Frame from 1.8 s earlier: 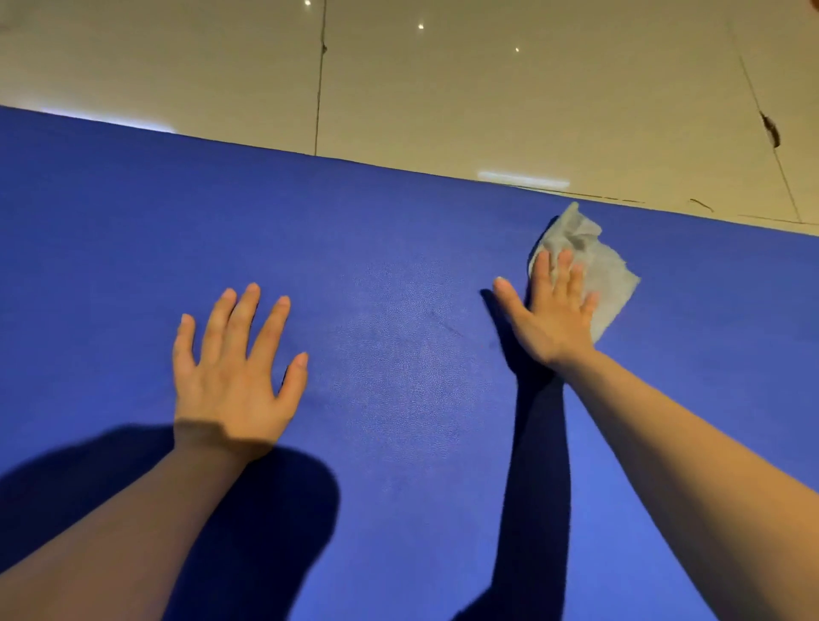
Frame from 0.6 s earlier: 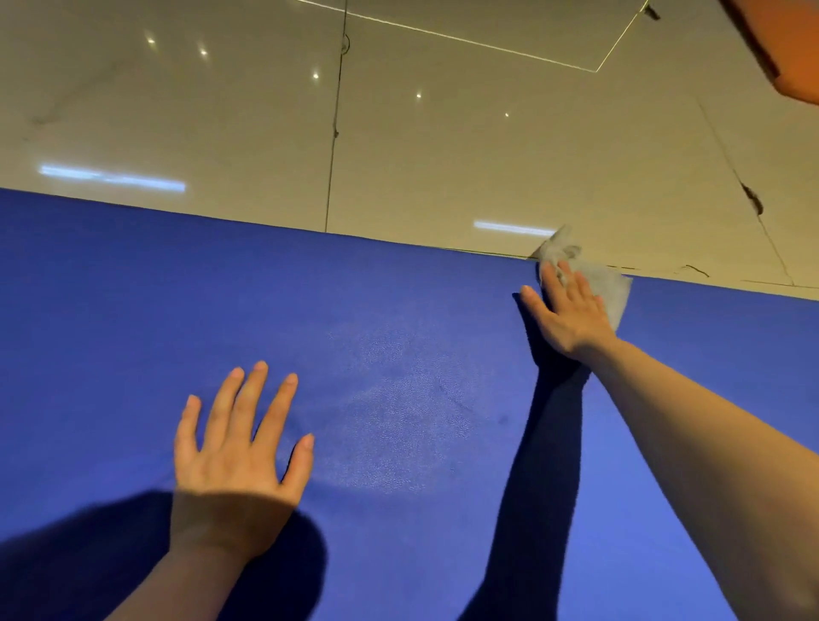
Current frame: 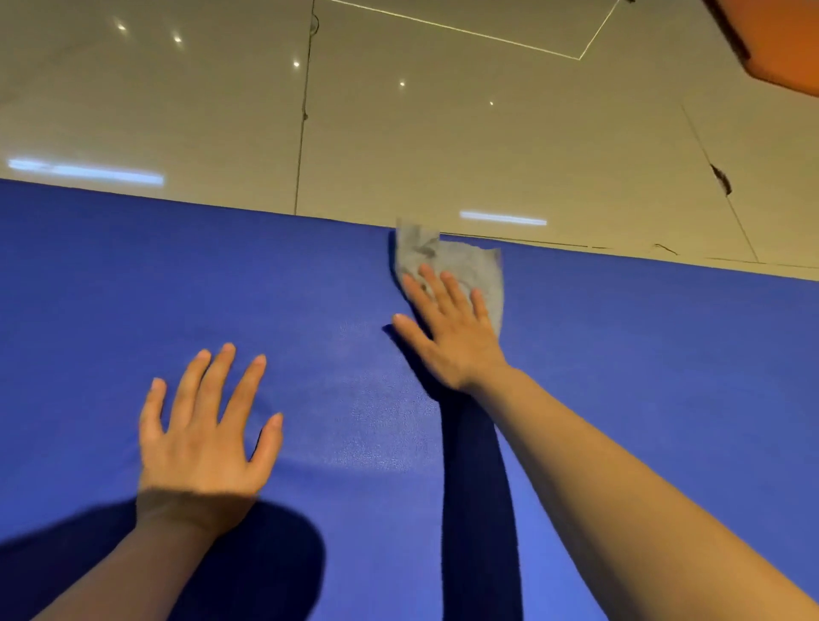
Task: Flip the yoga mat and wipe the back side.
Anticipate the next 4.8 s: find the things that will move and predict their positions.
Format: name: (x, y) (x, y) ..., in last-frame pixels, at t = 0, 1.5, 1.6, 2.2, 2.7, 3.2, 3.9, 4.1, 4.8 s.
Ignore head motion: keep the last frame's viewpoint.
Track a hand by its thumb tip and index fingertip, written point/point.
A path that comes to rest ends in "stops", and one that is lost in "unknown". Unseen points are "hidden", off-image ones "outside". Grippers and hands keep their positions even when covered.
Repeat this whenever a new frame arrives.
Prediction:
grey-white cleaning wipe: (452, 266) outside outside outside outside outside outside outside outside
left hand: (267, 413)/(250, 363) outside outside outside outside outside outside outside outside
right hand: (398, 318)/(407, 272) outside/(589, 584) outside/(563, 597) outside outside outside outside outside outside

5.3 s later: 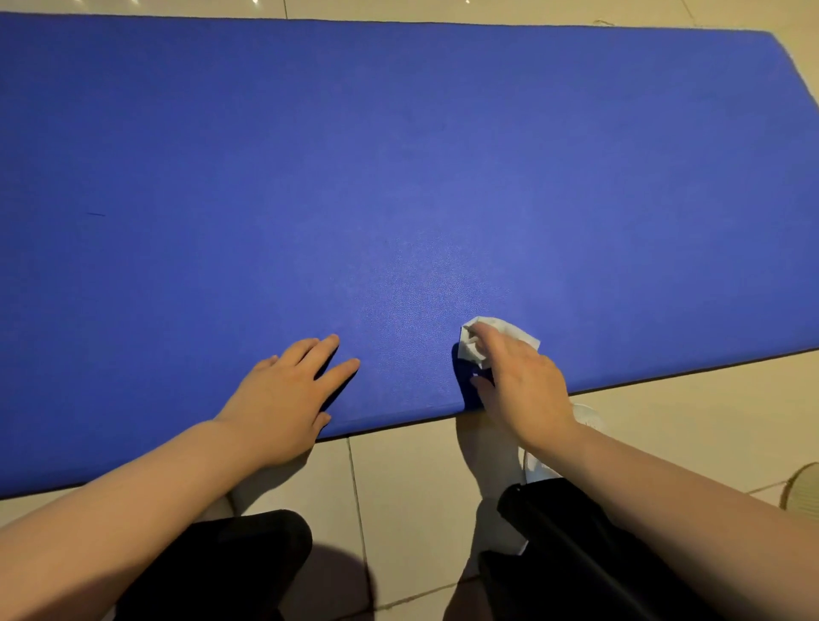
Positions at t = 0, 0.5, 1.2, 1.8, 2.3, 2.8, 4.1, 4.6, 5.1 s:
grey-white cleaning wipe: (493, 337) (478, 332) (485, 337) (487, 338) (517, 369) (542, 344) (487, 257) (412, 236) (403, 209)
left hand: (338, 406)/(359, 345) (320, 436)/(346, 368) (306, 439)/(333, 365) (308, 409)/(314, 360) (271, 440)/(270, 377) (271, 445)/(273, 384) (257, 415)/(265, 365) (271, 298)/(259, 251) (279, 308)/(264, 272)
right hand: (482, 383)/(472, 340) (484, 343)/(489, 333) (510, 352)/(493, 350) (482, 347)/(473, 349) (504, 393)/(503, 391) (532, 361)/(528, 348) (437, 293)/(464, 265) (380, 288)/(400, 244) (376, 264)/(393, 220)

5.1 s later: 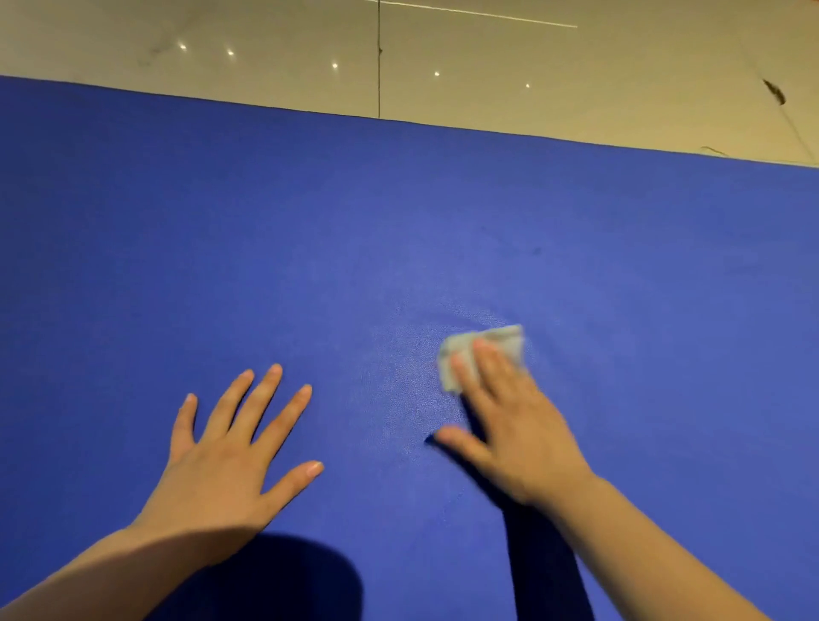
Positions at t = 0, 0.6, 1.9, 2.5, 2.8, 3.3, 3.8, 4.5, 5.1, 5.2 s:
grey-white cleaning wipe: (480, 352) (545, 287) (424, 203) (434, 149) (489, 138) (547, 134) (491, 136) (542, 139) (414, 286) (404, 316)
left hand: (311, 460)/(301, 399) (363, 350)/(322, 266) (373, 315)/(323, 261) (366, 344)/(326, 316) (365, 344)/(323, 302) (367, 354)/(322, 314) (364, 354)/(321, 311) (366, 353)/(327, 308) (329, 293)/(318, 272) (331, 273)/(342, 288)
right hand: (441, 425)/(462, 355) (488, 322)/(522, 277) (378, 258)/(401, 204) (397, 191)/(416, 152) (430, 166)/(465, 141) (495, 165)/(513, 140) (441, 162)/(472, 147) (524, 166)/(524, 143) (423, 283)/(425, 231) (410, 300)/(408, 247)

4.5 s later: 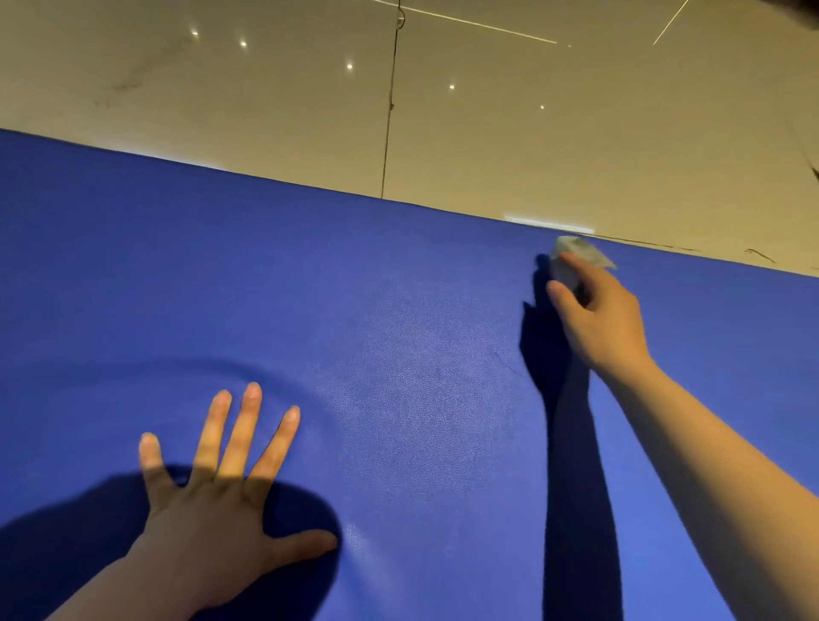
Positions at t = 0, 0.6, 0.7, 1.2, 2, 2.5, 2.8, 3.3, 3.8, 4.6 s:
grey-white cleaning wipe: (580, 256) (408, 500) (389, 567) outside outside outside outside outside outside outside
blue yoga mat: (384, 435) (384, 435) (384, 435) (384, 435) (384, 435) (342, 442) (356, 456) (419, 429) (425, 434) (416, 496)
left hand: (339, 536)/(300, 436) (297, 464)/(288, 415) (295, 478)/(311, 482) outside outside outside outside outside outside outside
right hand: (555, 285)/(556, 253) (419, 495)/(429, 427) (399, 544)/(404, 467) outside outside outside outside outside outside outside

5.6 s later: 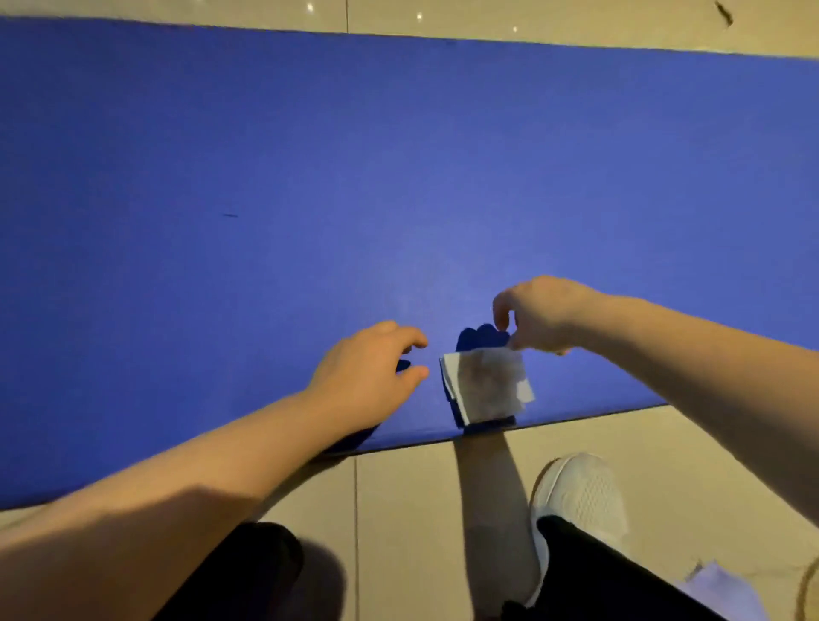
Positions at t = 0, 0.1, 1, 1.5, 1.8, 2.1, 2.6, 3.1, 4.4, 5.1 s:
grey-white cleaning wipe: (486, 384) (488, 375) (474, 338) (453, 355) (452, 353) (482, 342) (470, 352) (533, 320) (448, 333) (455, 376)
left hand: (427, 354)/(430, 325) (464, 354)/(458, 306) (446, 322)/(442, 307) (425, 360)/(410, 327) (421, 359)/(405, 325) (369, 352)/(378, 325) (365, 369)/(381, 334) (342, 409)/(354, 378) (431, 341)/(420, 280) (445, 396)/(448, 312)
right hand: (515, 332)/(501, 321) (518, 346)/(503, 327) (481, 334)/(483, 308) (454, 447)/(446, 430) (449, 449)/(429, 386) (463, 414)/(473, 384) (433, 421)/(437, 379) (477, 395)/(504, 343) (460, 334)/(446, 301) (480, 369)/(453, 354)

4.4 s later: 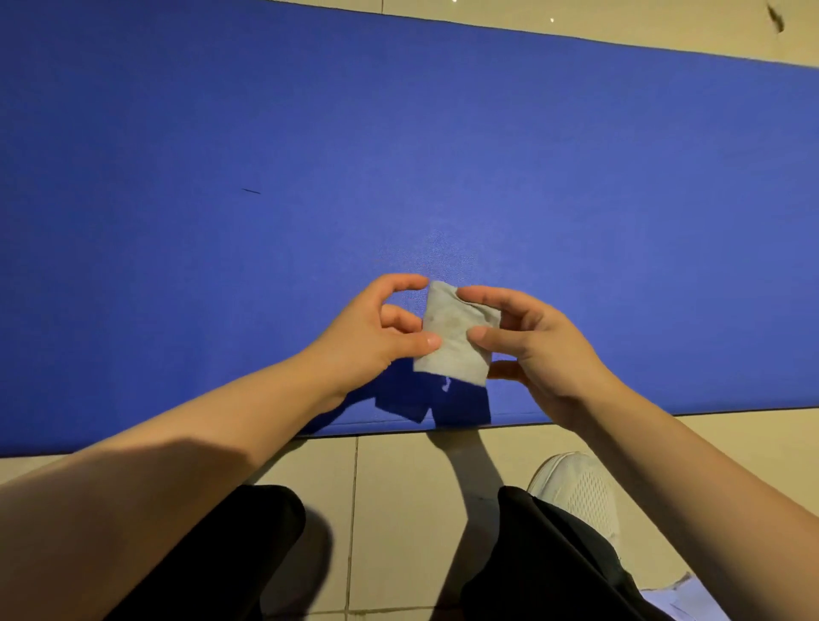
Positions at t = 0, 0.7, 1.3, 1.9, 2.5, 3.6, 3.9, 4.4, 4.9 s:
grey-white cleaning wipe: (456, 333) (459, 376) (490, 334) (551, 359) (575, 315) (516, 256) (465, 246) (506, 211) (512, 182)
left hand: (438, 339)/(433, 278) (447, 394)/(458, 312) (435, 406)/(436, 306) (327, 408)/(318, 334) (329, 394)/(311, 343) (327, 376)/(329, 289) (327, 309)/(302, 206) (332, 307)/(300, 216) (334, 306)/(306, 216)
right hand: (467, 334)/(457, 301) (484, 371)/(459, 354) (503, 342)/(485, 328) (507, 408)/(523, 370) (512, 342)/(551, 304) (481, 286)/(489, 257) (411, 296)/(441, 241) (453, 242)/(476, 208) (462, 198)/(479, 186)

